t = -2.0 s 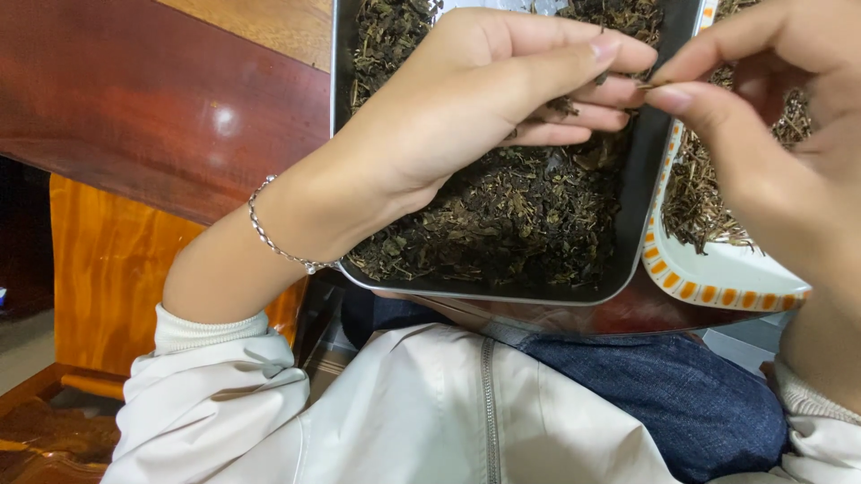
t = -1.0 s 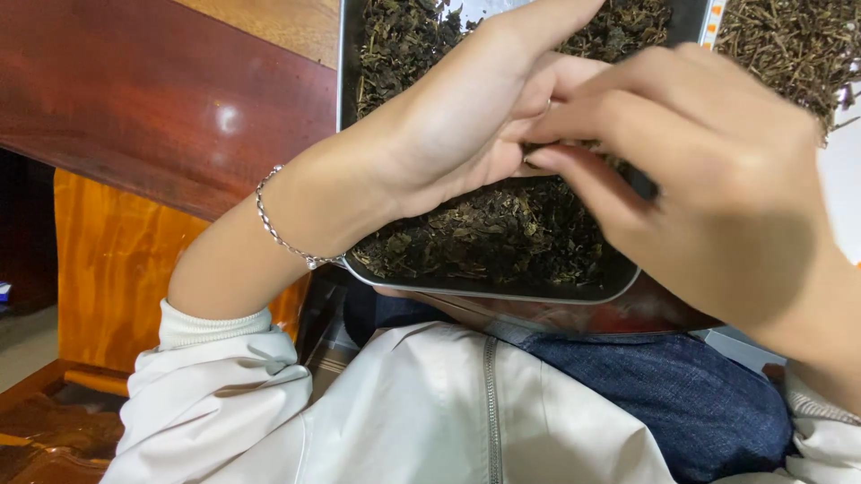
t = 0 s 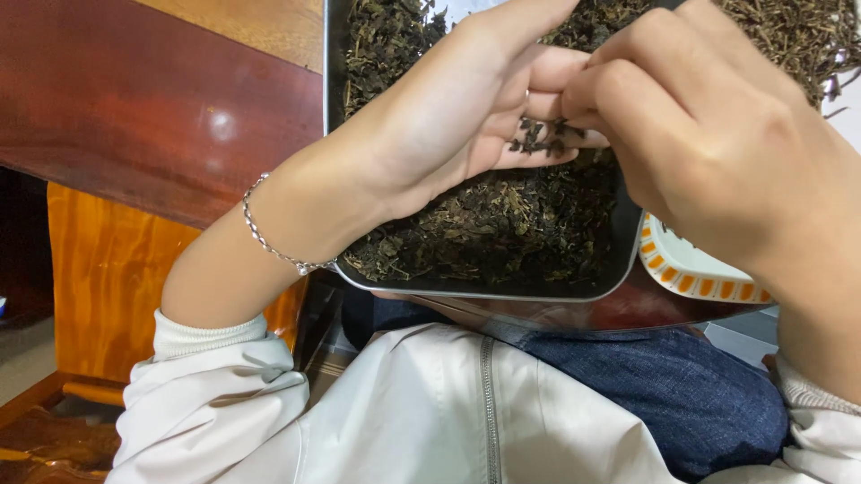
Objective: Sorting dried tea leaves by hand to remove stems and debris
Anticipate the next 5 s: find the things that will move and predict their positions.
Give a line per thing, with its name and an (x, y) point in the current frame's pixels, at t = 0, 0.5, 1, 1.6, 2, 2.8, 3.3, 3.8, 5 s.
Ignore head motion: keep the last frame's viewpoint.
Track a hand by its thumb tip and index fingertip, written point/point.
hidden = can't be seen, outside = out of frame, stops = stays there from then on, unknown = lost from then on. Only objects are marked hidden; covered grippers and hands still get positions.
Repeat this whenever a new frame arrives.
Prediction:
handful of dried tea leaves: hidden hidden hidden hidden (470, 105) (547, 109) (543, 108) stops
left hand: outside/(626, 110) outside/(645, 80) (550, 111)/(612, 10) (442, 64)/outside (500, 73)/(482, 95) (582, 65)/(591, 98) (577, 62)/(572, 88) (576, 64)/(586, 92) (576, 66)/(568, 89)
right hand: (617, 73)/(593, 103) (683, 68)/(679, 100) (831, 183)/(820, 138) (776, 172)/(765, 142) (693, 143)/(682, 139) (520, 169)/(559, 137) (577, 121)/(568, 135) (609, 111)/(592, 87) (559, 136)/(577, 140)

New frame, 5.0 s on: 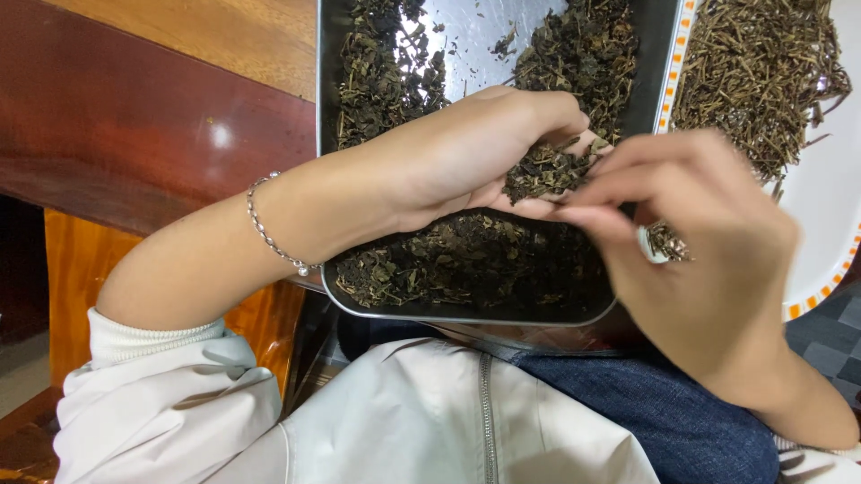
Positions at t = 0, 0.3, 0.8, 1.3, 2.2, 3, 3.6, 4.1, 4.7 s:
left hand: (583, 131)/(575, 154) (582, 134)/(631, 173) (581, 130)/(601, 156) (584, 122)/(576, 148) (586, 126)/(572, 149) (587, 131)/(582, 157) (591, 137)/(626, 168) (592, 140)/(577, 159) (597, 135)/(634, 182)
right hand: (567, 196)/(583, 198) (750, 150)/(748, 174) (562, 200)/(568, 196) (582, 194)/(582, 200) (578, 180)/(562, 191) (604, 171)/(605, 170) (659, 183)/(610, 180) (569, 184)/(559, 196) (706, 165)/(706, 173)

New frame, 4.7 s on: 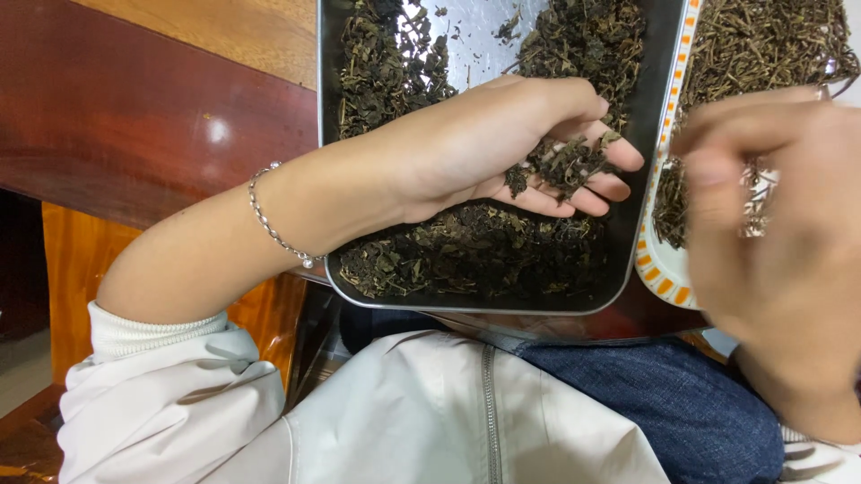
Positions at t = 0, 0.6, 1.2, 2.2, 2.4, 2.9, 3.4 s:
handful of dried tea leaves: (565, 163) (561, 162) (567, 145) hidden hidden hidden hidden
left hand: (602, 119)/(639, 168) (606, 104)/(598, 142) (613, 92)/(613, 127) (542, 95)/(521, 66) (492, 90)/(513, 102) (502, 123)/(522, 122) (523, 114)/(503, 125)
right hand: (714, 149)/(713, 158) (545, 198)/(572, 184) (570, 159)/(570, 169) (794, 174)/(817, 143) (761, 177)/(782, 154) (747, 180)/(764, 153) (727, 182)/(743, 159)

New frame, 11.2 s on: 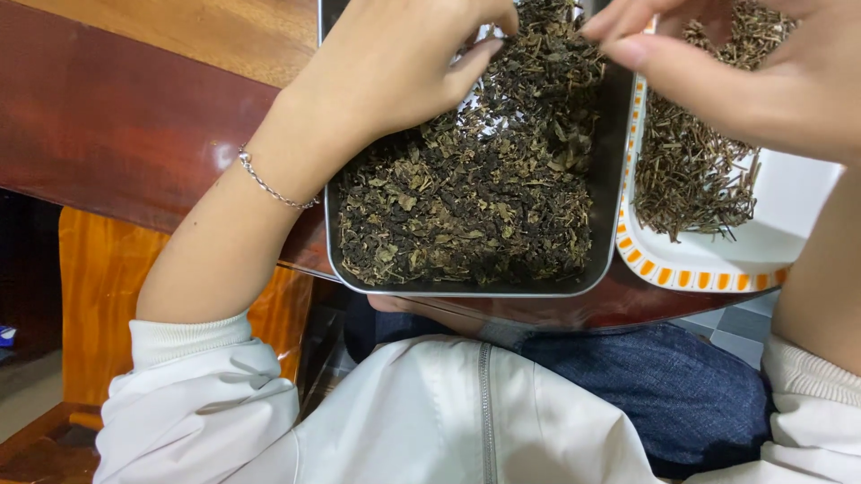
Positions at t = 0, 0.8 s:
left hand: (486, 53)/(499, 36) (450, 92)/(452, 98)

